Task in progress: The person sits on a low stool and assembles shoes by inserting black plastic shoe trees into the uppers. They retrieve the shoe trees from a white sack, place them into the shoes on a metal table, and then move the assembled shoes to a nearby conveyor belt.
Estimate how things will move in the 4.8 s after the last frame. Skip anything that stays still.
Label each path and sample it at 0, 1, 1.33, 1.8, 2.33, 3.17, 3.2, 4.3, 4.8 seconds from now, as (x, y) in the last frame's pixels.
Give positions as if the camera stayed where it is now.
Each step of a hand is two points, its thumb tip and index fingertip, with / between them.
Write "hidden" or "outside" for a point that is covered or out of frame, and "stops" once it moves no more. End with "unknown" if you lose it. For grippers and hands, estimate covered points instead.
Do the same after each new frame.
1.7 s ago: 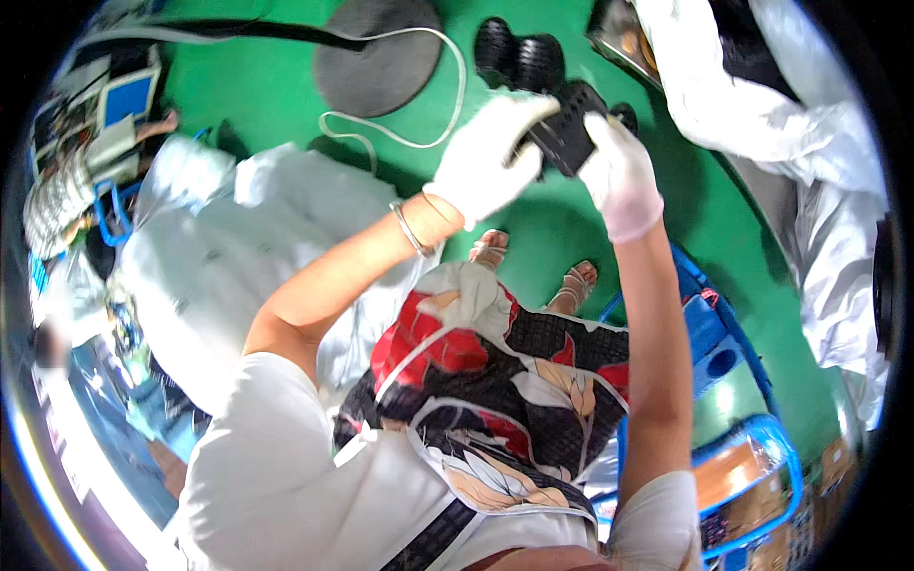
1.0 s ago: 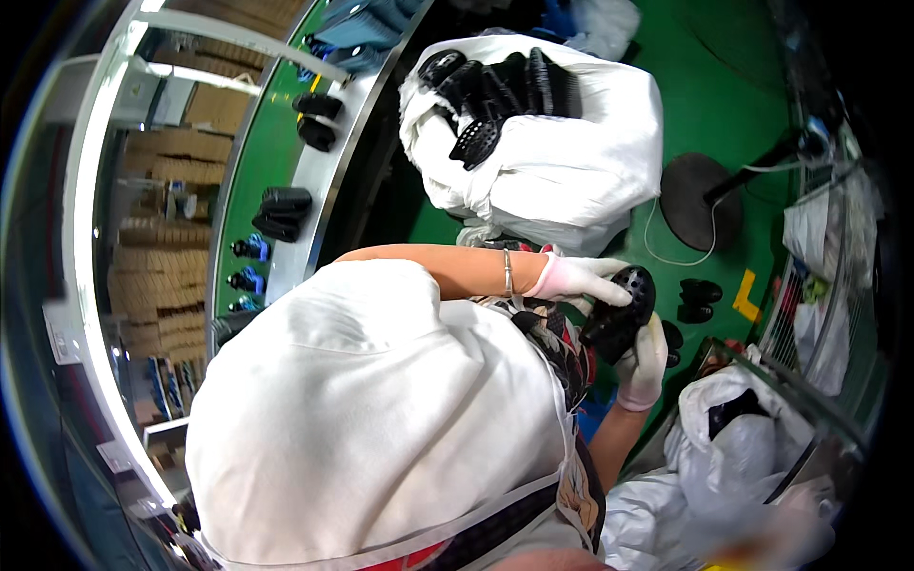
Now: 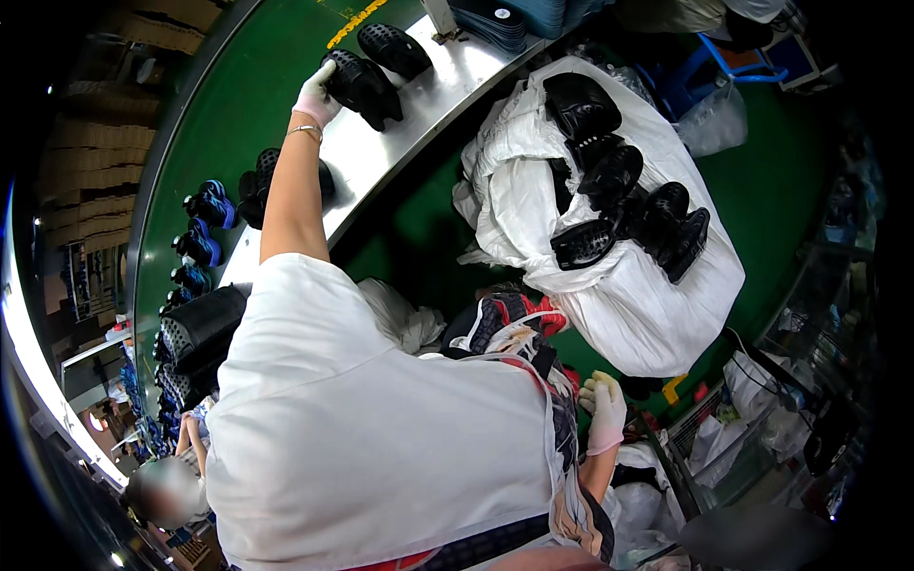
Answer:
stack of black shoe trees: (363, 89) (409, 121) (409, 121) hidden hidden hidden hidden hidden hidden
stack of black shoe trees: hidden hidden hidden hidden hidden hidden hidden (625, 466) (597, 427)
white woven sack: (636, 497) (636, 497) (636, 497) (636, 497) (636, 497) (627, 466) (626, 466) (608, 466) (608, 466)
left hand: (331, 60)/(341, 58) (536, 217)/(547, 199) (538, 389)/(541, 388) (566, 412)/(563, 403) (601, 399)/(596, 396) (639, 451)/(643, 450) (639, 455)/(644, 455) (634, 466)/(631, 467) (599, 428)/(598, 415)
right hand: (602, 382)/(594, 374) (531, 447)/(531, 443) (508, 446)/(502, 441) (521, 446)/(506, 438) (605, 445)/(606, 441) (630, 499)/(641, 503) (630, 498)/(641, 502) (616, 470)/(628, 469) (595, 434)/(597, 420)

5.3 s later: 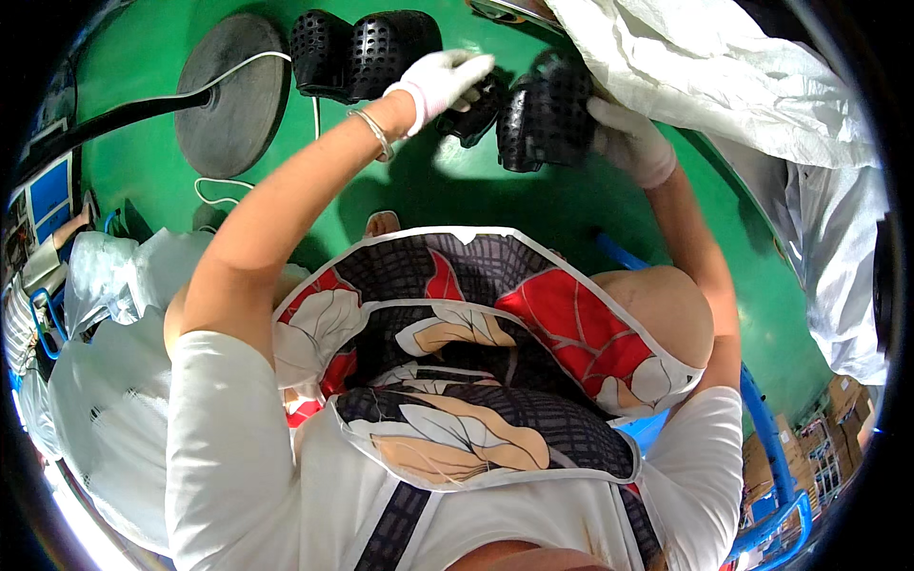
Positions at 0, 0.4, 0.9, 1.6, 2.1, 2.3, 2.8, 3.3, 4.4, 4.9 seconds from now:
stack of black shoe trees: (558, 108) (529, 134) (532, 125) (531, 115) (526, 114) (535, 114) (523, 119) stops
white woven sack: (707, 79) (707, 79) (707, 79) (707, 79) (707, 79) (707, 79) (707, 79) (665, 4) outside outside
left hand: (492, 64)/(481, 72) (534, 118)/(517, 100) (540, 193)/(530, 99) (526, 176)/(549, 95) (517, 189)/(539, 90) (520, 183)/(544, 87) (610, 1)/outside outside outside unknown
right hand: (595, 100)/(563, 72) (557, 128)/(532, 114) (556, 122)/(560, 105) (573, 145)/(581, 117) unknown

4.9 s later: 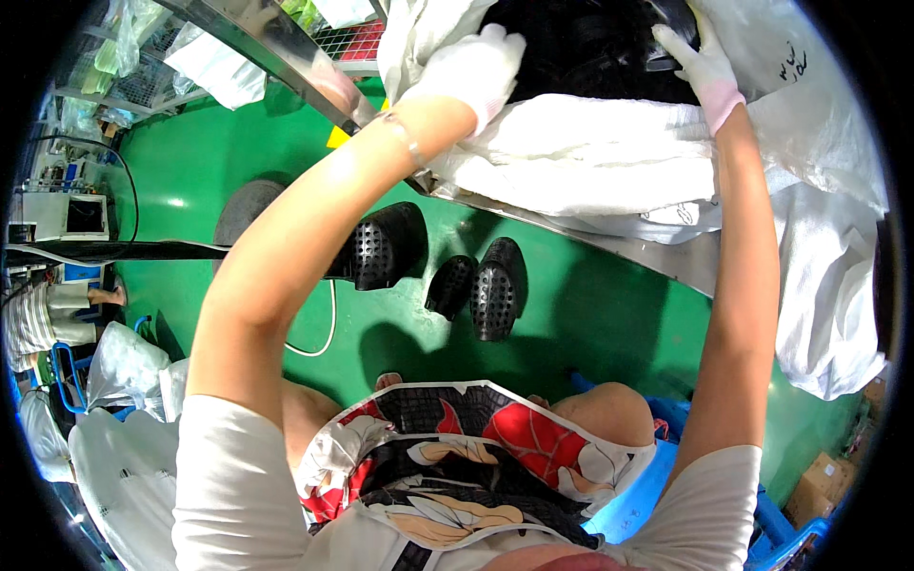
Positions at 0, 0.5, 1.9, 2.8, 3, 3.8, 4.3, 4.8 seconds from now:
stack of black shoe trees: (668, 36) (671, 43) (672, 53) (674, 57) (674, 60) (673, 59) (669, 62) (677, 74)
left hand: (506, 74)/(511, 50) (520, 56)/(526, 29) (570, 84)/(555, 54) (516, 84)/(543, 40) (543, 92)/(551, 55) (567, 55)/(576, 46) (548, 65)/(543, 32) (544, 61)/(556, 44)
right hand: (658, 31)/(671, 3) (662, 32)/(676, 15) (655, 50)/(669, 47) (664, 41)/(669, 36) (668, 42)/(673, 38) (664, 46)/(669, 38) (656, 49)/(673, 38) (663, 43)/(676, 37)

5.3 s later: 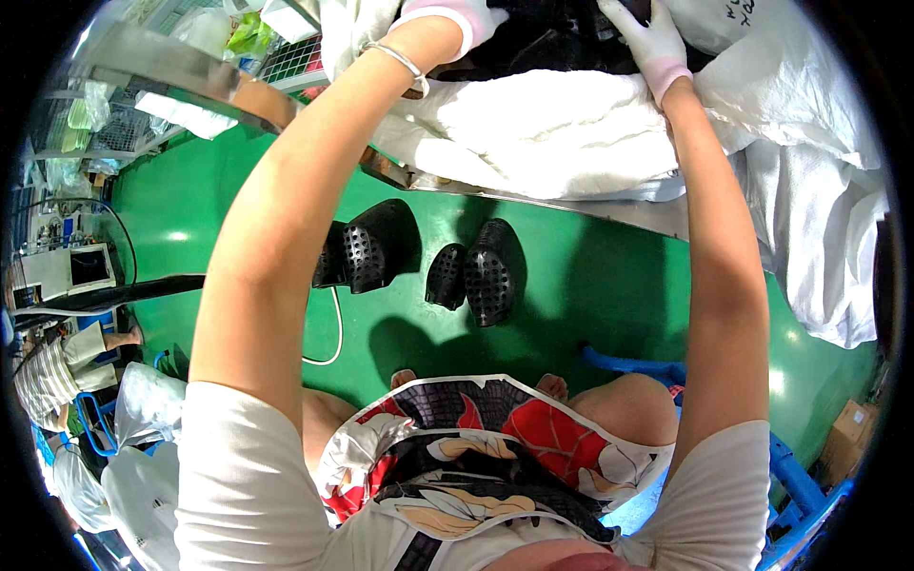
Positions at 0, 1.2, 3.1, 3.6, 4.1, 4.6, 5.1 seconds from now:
stack of black shoe trees: (626, 11) (457, 119) hidden (559, 276) stops
stack of black shoe trees: hidden hidden hidden hidden (622, 86) (621, 64) (599, 73)
white woven sack: (528, 128) (528, 128) (528, 128) (575, 176) (576, 181) (576, 179) (602, 223)
left hand: (502, 11)/outside (400, 160)/(398, 130) (611, 263)/(620, 246) (577, 217)/(551, 202) (523, 129)/(501, 105) (540, 142)/(540, 112) (580, 92)/(566, 26)
right hand: (603, 0)/outside (549, 149)/(488, 85) (642, 238)/(637, 222) (625, 127)/(634, 130) (636, 79)/(671, 77) (630, 36)/(650, 54) (634, 85)/(640, 67)

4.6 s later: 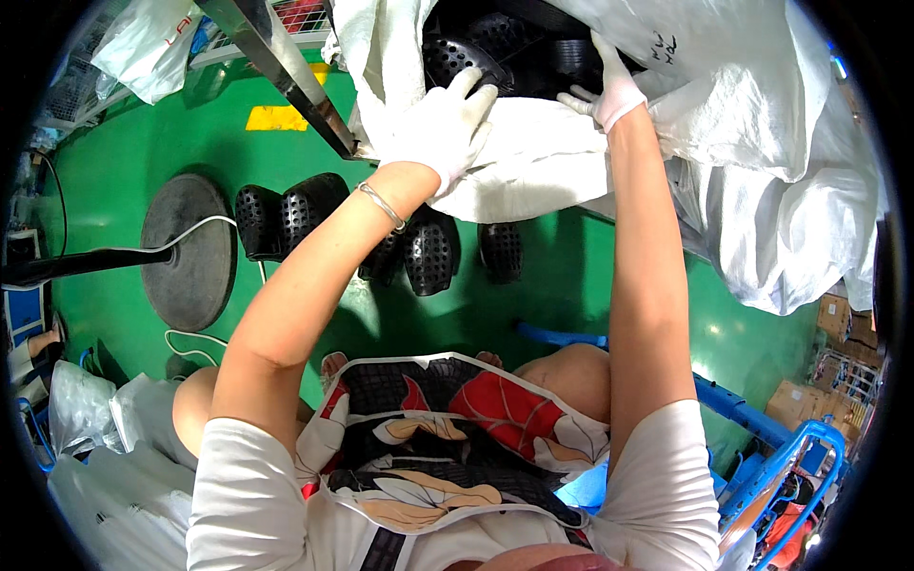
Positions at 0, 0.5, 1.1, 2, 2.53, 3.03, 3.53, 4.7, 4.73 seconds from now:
stack of black shoe trees: (430, 253) (430, 253) (430, 253) (430, 253) (430, 253) (430, 253) (379, 258) (410, 276) (411, 276)
stack of black shoe trees: (573, 60) (554, 63) (516, 85) (525, 271) (514, 270) (502, 274) (484, 251) hidden hidden
white woven sack: (526, 154) (544, 194) stops
left hand: (488, 120)/(492, 93) (535, 77)/(533, 16) (514, 64)/(504, 33) (513, 298)/(490, 264) (520, 265)/(506, 239) (495, 249)/(480, 238) (464, 262)/(453, 241) (392, 290)/(403, 294) (391, 289)/(404, 293)
right hand: (589, 34)/(602, 54) (586, 77)/(593, 63) (557, 107)/(594, 35) (546, 290)/(533, 259) (533, 245)/(533, 235) (497, 261)/(501, 249) (490, 249)/(494, 237) (426, 244)/(437, 226) (428, 241)/(439, 224)

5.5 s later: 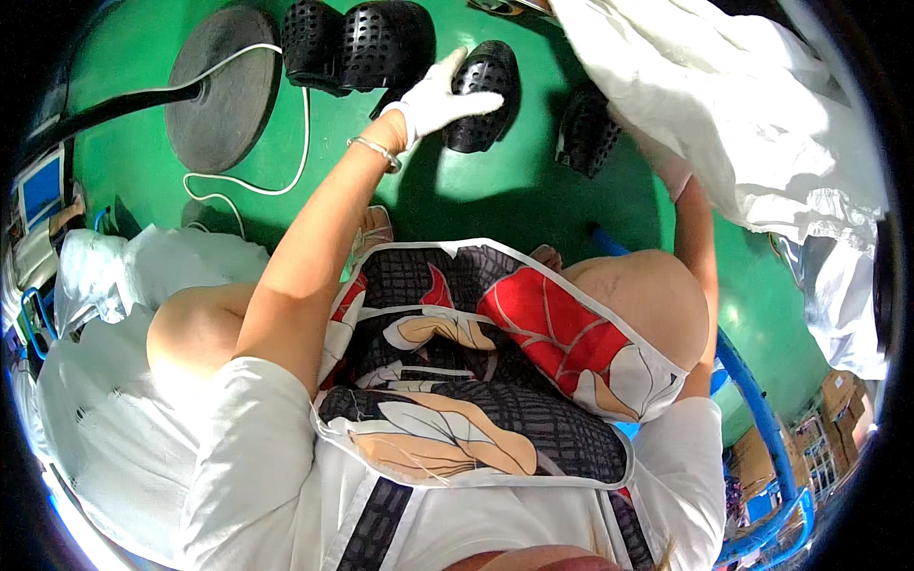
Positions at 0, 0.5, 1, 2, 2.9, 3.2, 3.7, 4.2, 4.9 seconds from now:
stack of black shoe trees: (481, 96) (532, 122) (541, 150) (541, 150) hidden hidden hidden hidden hidden
stack of black shoe trees: (590, 126) (593, 126) (666, 173) hidden hidden hidden hidden hidden hidden
left hand: (498, 107)/(459, 52) (563, 128)/(518, 74) (586, 158)/(601, 114) unknown
right hand: (600, 108)/(609, 70) (600, 141)/(619, 119) (656, 262)/(669, 200) (511, 276)/(508, 262) (765, 514)/(775, 441) unknown

